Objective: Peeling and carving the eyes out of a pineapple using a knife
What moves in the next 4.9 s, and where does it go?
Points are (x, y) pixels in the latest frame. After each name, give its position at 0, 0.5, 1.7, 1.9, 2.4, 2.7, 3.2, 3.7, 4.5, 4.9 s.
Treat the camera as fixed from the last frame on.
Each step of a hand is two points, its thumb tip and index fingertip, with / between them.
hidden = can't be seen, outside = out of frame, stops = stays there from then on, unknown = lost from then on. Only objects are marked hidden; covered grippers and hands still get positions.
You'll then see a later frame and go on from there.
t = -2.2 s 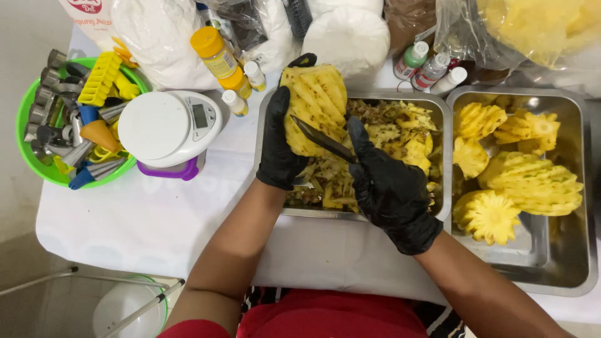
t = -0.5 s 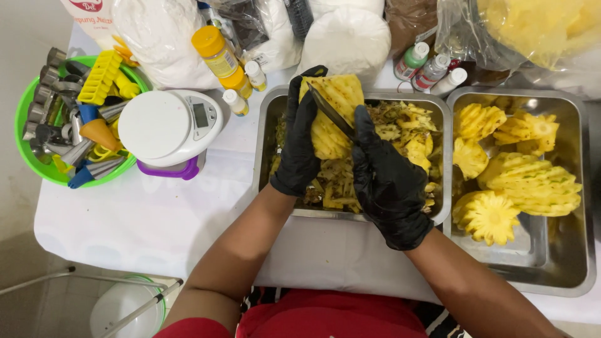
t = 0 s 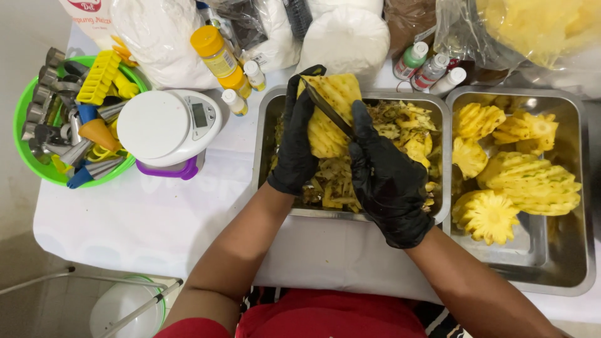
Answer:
peeled pineapple with spiral grooves: (332, 115) (330, 111) (331, 116) (333, 117) (331, 119) (329, 117) (326, 116) (325, 115) (316, 124) (318, 121)
dark-bladed knife: (334, 115) (338, 119) (344, 122) (344, 123) (343, 126) (379, 111) (385, 146) (384, 144) (395, 93) (375, 109)
left hand: (314, 88)/(297, 63) (306, 80)/(305, 62) (310, 85)/(304, 62) (310, 83)/(304, 60) (312, 83)/(307, 59) (311, 79)/(309, 60) (299, 65)/(324, 64) (296, 65)/(320, 64) (278, 78)/(323, 70) (281, 79)/(323, 71)
right hand: (352, 145)/(355, 113) (362, 140)/(371, 113) (376, 160)/(370, 145) (378, 154)/(379, 136) (383, 146)/(394, 123) (379, 134)/(394, 111) (374, 159)/(388, 139) (371, 161)/(390, 143) (409, 133)/(408, 122) (394, 143)/(401, 135)

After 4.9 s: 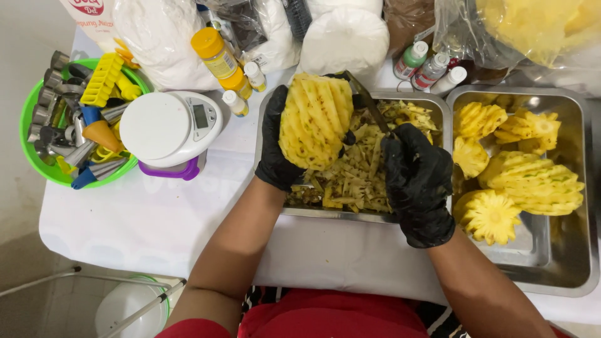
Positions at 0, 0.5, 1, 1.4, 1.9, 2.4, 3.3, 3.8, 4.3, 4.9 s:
peeled pineapple with spiral grooves: (316, 121) (319, 111) (318, 108) (317, 110) (325, 112) (323, 113) (314, 104) (315, 103) (307, 101) (314, 103)
dark-bladed knife: (372, 108) (329, 131) (331, 137) (330, 138) (327, 132) (324, 133) (323, 147) (318, 142) (327, 143) (326, 136)
left hand: (279, 79)/(320, 71) (279, 79)/(315, 71) (278, 78)/(318, 70) (285, 71)/(319, 65) (299, 72)/(322, 60) (280, 84)/(312, 71) (276, 85)/(315, 67) (277, 86)/(314, 66) (265, 79)/(306, 63) (278, 85)/(310, 68)
right hand: (391, 142)/(398, 134) (352, 163)/(356, 144) (349, 164)/(365, 145) (356, 166)/(368, 146) (349, 157)/(351, 139) (347, 162)/(360, 139) (348, 166)/(355, 153) (344, 162)/(351, 153) (351, 158)/(357, 156) (348, 156)/(359, 145)

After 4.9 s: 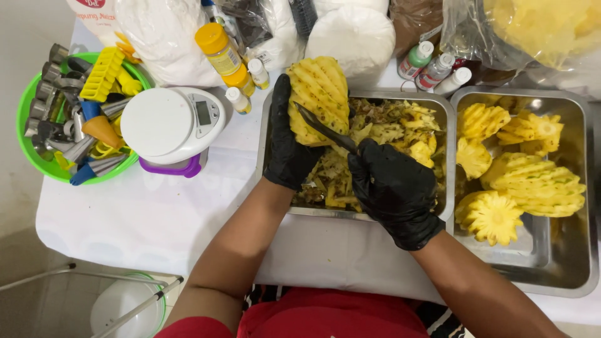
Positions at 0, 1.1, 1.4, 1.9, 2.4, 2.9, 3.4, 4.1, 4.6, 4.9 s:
peeled pineapple with spiral grooves: (318, 100) (319, 104) (319, 102) (329, 111) (320, 104) (320, 104) (325, 109) (319, 103) (314, 99) (319, 101)
left hand: (283, 82)/(315, 65) (279, 80)/(315, 70) (286, 80)/(317, 67) (287, 75)/(319, 72) (281, 77)/(324, 73) (282, 84)/(321, 69) (283, 90)/(315, 78) (273, 88)/(310, 73) (281, 81)/(311, 63) (281, 79)/(318, 60)
right hand: (353, 154)/(364, 143) (368, 150)/(365, 137) (360, 158)/(368, 137) (364, 160)/(368, 142) (352, 162)/(371, 140) (349, 161)/(358, 147) (348, 157)/(356, 148) (356, 153)/(367, 144) (350, 144)/(361, 135) (356, 159)/(375, 137)

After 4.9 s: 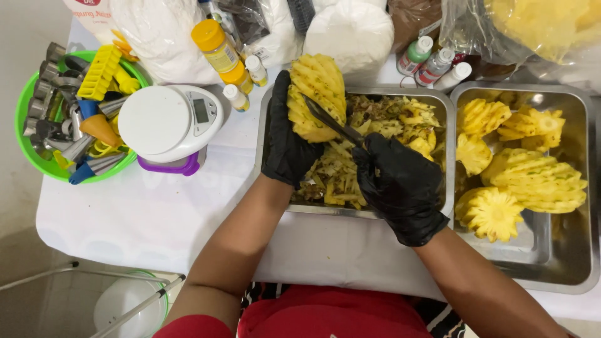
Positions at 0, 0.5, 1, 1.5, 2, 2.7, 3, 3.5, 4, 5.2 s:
peeled pineapple with spiral grooves: (316, 98) (326, 104) (340, 109) (348, 113) (345, 114) (338, 108) (330, 103) (325, 102) (328, 101) (334, 117)
dark-bladed knife: (336, 126) (364, 118) (383, 108) (371, 122) (382, 124) (342, 157) (341, 166) (377, 114) (337, 128) (331, 143)
left hand: (278, 76)/(316, 56) (292, 73)/(320, 69) (351, 107)/(321, 60) (324, 84)/(316, 56) (333, 84)/(330, 56) (311, 65)/(330, 60) (299, 61)/(332, 69) (282, 64)/(324, 64) (289, 86)/(312, 56) (317, 83)/(346, 84)
right hand: (355, 156)/(373, 134) (364, 146)/(378, 134) (364, 137)/(396, 123) (360, 139)/(382, 123) (367, 138)/(388, 135) (354, 159)/(359, 133) (357, 169)/(368, 142) (372, 142)/(381, 106) (363, 144)/(363, 112) (361, 147)/(355, 114)

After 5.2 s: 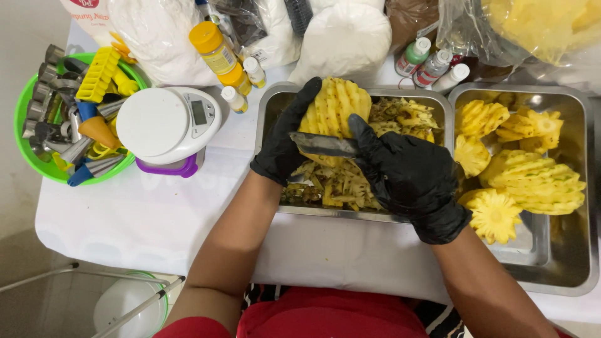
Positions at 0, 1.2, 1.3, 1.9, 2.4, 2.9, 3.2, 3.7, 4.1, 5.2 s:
peeled pineapple with spiral grooves: (334, 119) (342, 126) (345, 128) (336, 122) (331, 122) (321, 117) (321, 118) (320, 119) (322, 122) (332, 126)
dark-bladed knife: (331, 146) (331, 144) (328, 144) (341, 147) (377, 97) (368, 102) (336, 141) (334, 151) (334, 154) (329, 141)
left hand: (317, 85)/(346, 86) (323, 87)/(347, 88) (315, 95)/(338, 94) (322, 78)/(348, 79) (311, 80)/(340, 78) (291, 83)/(327, 77) (292, 77)/(336, 69) (292, 93)/(335, 72) (304, 97)/(325, 88) (306, 100)/(332, 91)
right hand: (361, 149)/(354, 116) (365, 150)/(357, 120) (365, 149)/(359, 118) (372, 146)/(369, 112) (396, 132)/(395, 98) (383, 128)/(385, 107) (367, 160)/(366, 119) (364, 165)/(354, 128) (370, 167)/(358, 136) (364, 164)/(361, 125)

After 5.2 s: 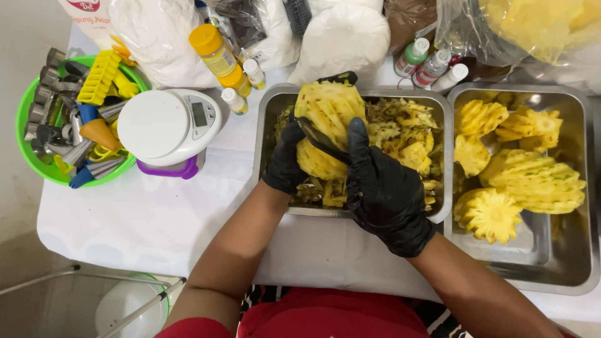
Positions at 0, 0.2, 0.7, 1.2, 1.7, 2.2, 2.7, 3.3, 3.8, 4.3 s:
peeled pineapple with spiral grooves: (331, 129) (326, 127) (329, 128) (326, 127) (331, 131) (335, 132) (335, 132) (322, 122) (298, 119) (313, 109)
dark-bladed knife: (328, 145) (334, 150) (334, 134) (353, 127) (342, 130) (339, 127) (343, 130) (355, 136) (399, 142) (388, 133)
left hand: (304, 104)/(330, 94) (304, 104)/(331, 94) (302, 94)/(336, 85) (303, 98)/(331, 83) (304, 102)/(331, 87) (314, 113)/(334, 103) (321, 122)/(342, 117) (305, 80)/(330, 71) (265, 90)/(317, 76) (285, 78)/(333, 71)
right hand: (363, 167)/(358, 129) (367, 167)/(363, 133) (364, 165)/(367, 126) (374, 160)/(370, 123) (362, 158)/(361, 134) (362, 158)/(358, 129) (373, 159)/(358, 121) (382, 163)/(373, 122) (379, 160)/(386, 145) (382, 152)/(412, 126)

